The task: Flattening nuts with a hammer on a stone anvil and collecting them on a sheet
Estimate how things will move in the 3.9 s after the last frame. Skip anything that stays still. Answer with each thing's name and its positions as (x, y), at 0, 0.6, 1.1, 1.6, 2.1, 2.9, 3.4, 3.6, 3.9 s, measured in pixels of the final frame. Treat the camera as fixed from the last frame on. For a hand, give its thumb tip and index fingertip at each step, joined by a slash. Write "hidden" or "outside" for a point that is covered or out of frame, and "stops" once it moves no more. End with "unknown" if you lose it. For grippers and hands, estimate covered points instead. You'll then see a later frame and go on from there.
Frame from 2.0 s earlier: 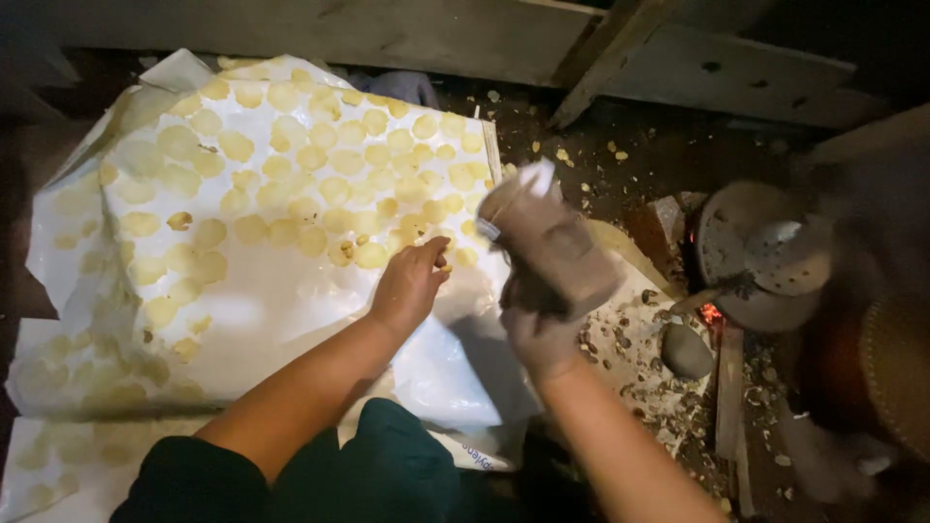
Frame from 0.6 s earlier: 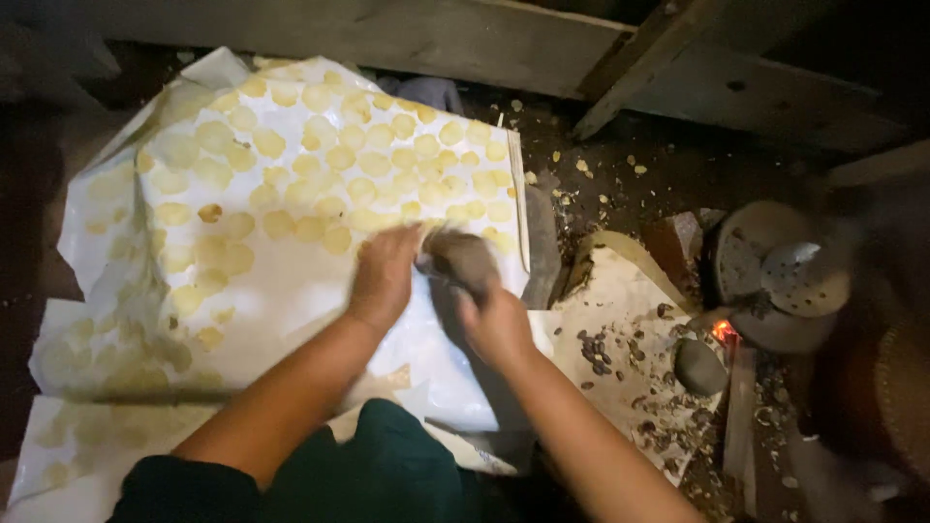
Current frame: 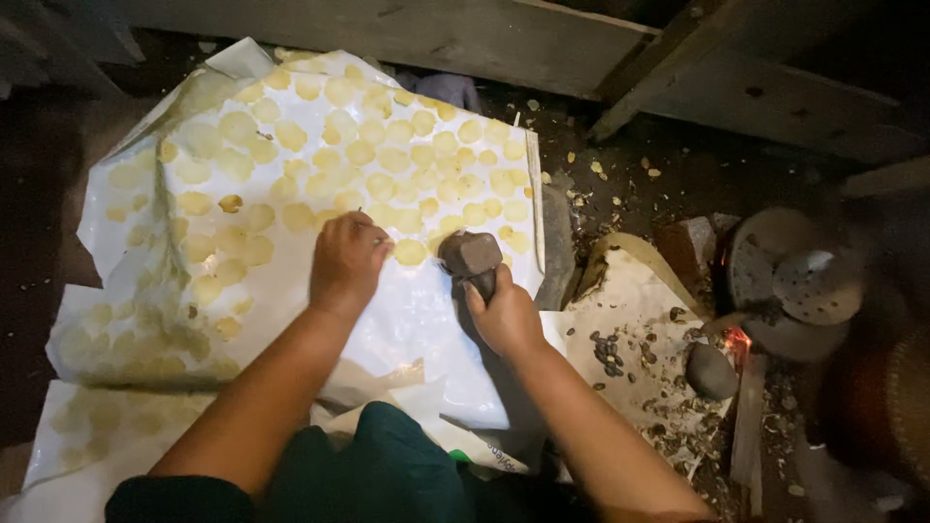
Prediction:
dark metal hammer: (475, 261) (434, 274) (432, 277) (435, 272) (407, 239) (489, 267) outside stops
perforated metal ladle: (806, 292) (806, 292) (806, 292) (806, 292) (806, 292) (806, 292) (806, 292) (806, 292) (862, 313)
left hand: (396, 248)/(387, 244) (396, 255)/(388, 241) (376, 260)/(372, 250) (399, 287)/(397, 277) (366, 272)/(365, 262) (346, 252)/(355, 246) (553, 309)/(581, 288) (647, 381)/(683, 382) (679, 398)/(700, 345)
right hand: (470, 289)/(493, 283) (446, 310)/(471, 300) (454, 303)/(480, 292) (455, 294)/(448, 271) (435, 277)/(464, 275) (428, 299)/(447, 284) (708, 381)/(704, 415) (806, 354)/(784, 355) (819, 392)/(813, 385)

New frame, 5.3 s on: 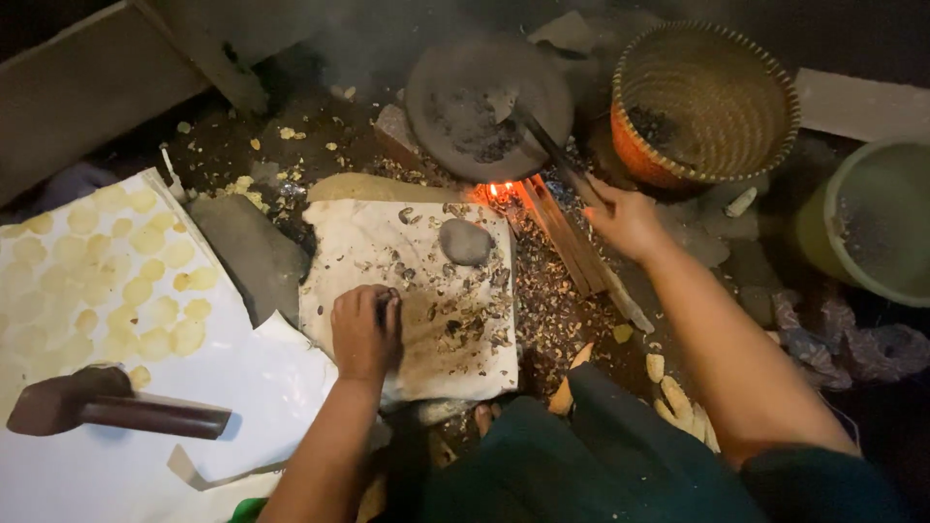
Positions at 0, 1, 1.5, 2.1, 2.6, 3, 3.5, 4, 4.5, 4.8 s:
perforated metal ladle: (519, 116) (472, 109) stops
round grey stone: (465, 241) (462, 244) (441, 302) (443, 297) (433, 284) (441, 312) (419, 308) (420, 295) (409, 298) (430, 287)
left hand: (402, 301)/(389, 291) (399, 297)/(391, 288) (396, 317)/(386, 297) (394, 316)/(391, 296) (397, 317)/(391, 297) (399, 314)/(396, 307) (386, 321)/(378, 302) (388, 325)/(390, 307) (398, 321)/(383, 295) (386, 316)/(381, 304)
right hand: (589, 216)/(592, 187) (454, 273)/(453, 240) (437, 321)/(430, 286) (438, 316)/(447, 278) (429, 310)/(427, 272) (435, 338)/(439, 312) (415, 328)/(404, 295) (415, 318)/(412, 289) (408, 324)/(399, 289) (420, 308)/(418, 276)

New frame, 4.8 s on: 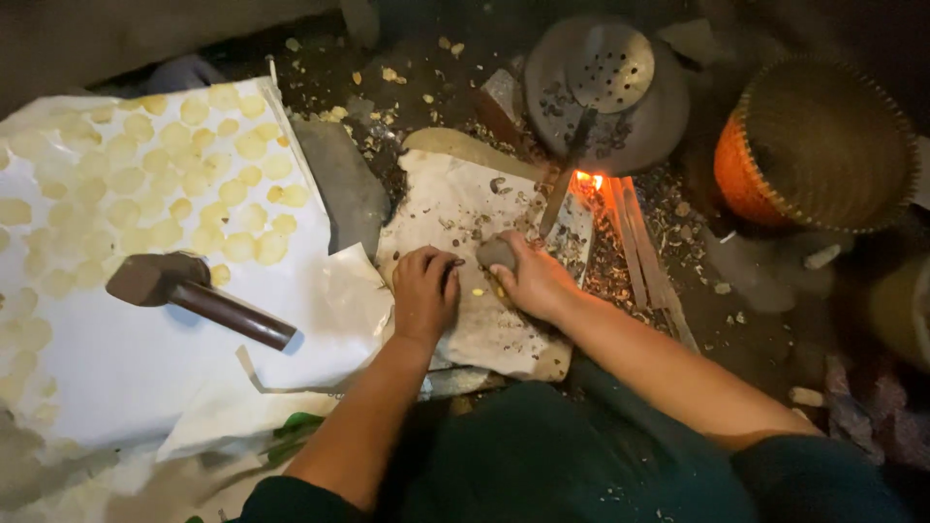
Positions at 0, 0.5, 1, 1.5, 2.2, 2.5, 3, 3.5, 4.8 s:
round grey stone: (496, 254) (502, 258) (475, 266) (486, 272) (477, 250) (487, 262) (481, 255) (489, 260) (481, 221)
left hand: (457, 270)/(455, 257) (465, 279)/(462, 270) (450, 275)/(448, 257) (458, 275)/(454, 268) (447, 270)/(443, 259) (458, 275)/(455, 261) (445, 271)/(436, 243) (455, 267)/(450, 260) (471, 277)/(480, 274)
right hand: (492, 270)/(496, 239) (499, 276)/(506, 243) (481, 283)/(473, 249) (489, 296)/(480, 263) (483, 276)/(485, 247) (487, 281)/(486, 247) (482, 270)/(488, 242) (491, 281)/(496, 248) (504, 302)/(507, 294)

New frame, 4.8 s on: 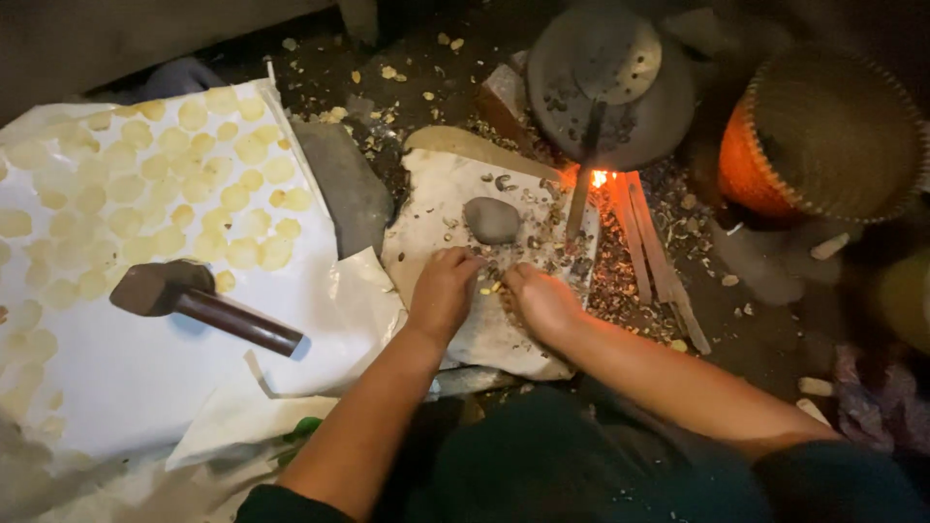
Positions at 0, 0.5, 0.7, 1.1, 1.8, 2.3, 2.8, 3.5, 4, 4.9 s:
dark metal hammer: (185, 298) (185, 298) (185, 298) (185, 298) (185, 298) (185, 298) (185, 298) (157, 291) (175, 290) (95, 278)
handful of yellow nut kernels: (490, 288) (479, 279) (475, 276) (466, 269) (459, 282) (446, 294) (360, 243) hidden hidden hidden
left hand: (477, 273)/(486, 271) (482, 300)/(485, 287) (482, 296)/(486, 289) (466, 271)/(469, 255) (449, 259)/(469, 253) (441, 260)/(457, 258) (355, 200)/(378, 211) (128, 315)/(140, 308) (152, 327)/(141, 324) (117, 338)/(100, 331)
right hand: (510, 299)/(512, 291) (508, 301)/(506, 290) (538, 280)/(539, 274) (537, 267)/(544, 262) (503, 289)/(494, 276) (484, 271)/(491, 264) (461, 270)/(455, 257) (193, 312)/(217, 288) (212, 308)/(235, 284) (153, 302)/(177, 273)

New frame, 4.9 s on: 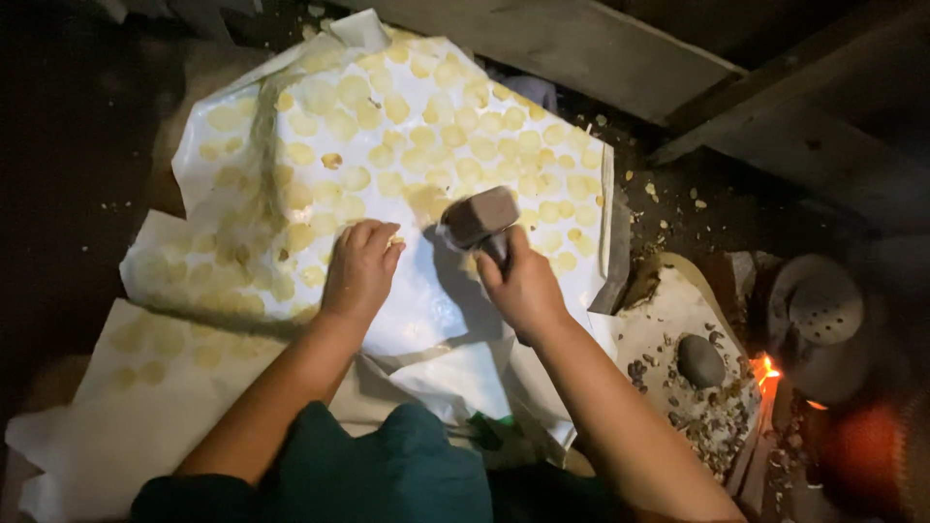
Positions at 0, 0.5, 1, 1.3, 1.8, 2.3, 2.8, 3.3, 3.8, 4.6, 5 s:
dark metal hammer: (484, 227) (492, 196) (448, 242) (449, 235) (464, 162) (418, 200) (413, 180) (388, 219) (401, 227) (414, 250) (397, 254)
left hand: (404, 250)/(400, 236) (421, 246)/(416, 237) (385, 249)/(391, 235) (382, 250)/(384, 238) (406, 230)/(393, 225) (360, 253)/(363, 237) (366, 232)/(364, 222) (355, 261)/(336, 235) (349, 264)/(356, 253) (339, 272)/(337, 260) (348, 265)/(343, 261)
right hand: (476, 262)/(500, 253) (478, 245)/(504, 239) (449, 267)/(473, 253) (447, 258)/(474, 245) (448, 214)/(474, 207) (423, 231)/(449, 223) (418, 222)/(448, 217) (402, 253)/(425, 239) (411, 257)/(435, 246) (426, 285)/(451, 272) (413, 285)/(435, 268)

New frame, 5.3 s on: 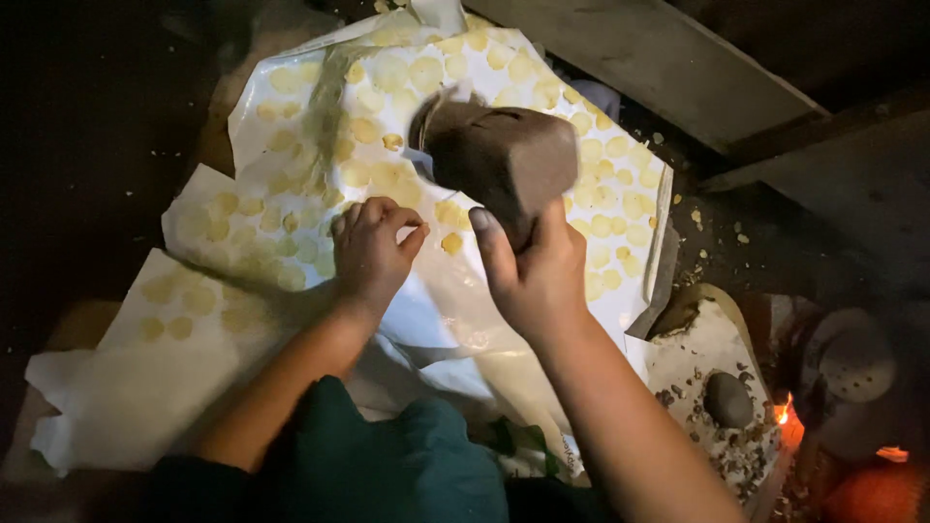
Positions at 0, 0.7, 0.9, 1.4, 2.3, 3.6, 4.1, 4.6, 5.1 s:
dark metal hammer: (501, 167) (444, 211) (451, 219) (495, 222) (420, 246) (618, 293) (605, 302) (626, 301) (672, 335)
perforated metal ladle: (852, 372) (852, 372) (852, 372) (852, 372) (852, 372) (852, 372) (852, 372) (852, 372) outside
white plastic sheet with yellow chips: (490, 200) (490, 200) (490, 200) (490, 200) (490, 200) (485, 201) (467, 165) (502, 145) (502, 145)
left hand: (424, 235)/(416, 229) (388, 261)/(374, 234) (395, 244)/(388, 224) (402, 250)/(397, 232) (360, 241)/(351, 232) (524, 251)/(517, 204) (513, 206)/(507, 159) (591, 242)/(617, 177) (662, 483)/(726, 479)
right hand: (481, 229)/(505, 220) (448, 245)/(474, 236) (452, 255)/(477, 249) (481, 277)/(509, 274) (424, 280)/(448, 266) (587, 324)/(608, 326) (571, 326)/(588, 334) (591, 340)/(617, 332) outside/(836, 521)

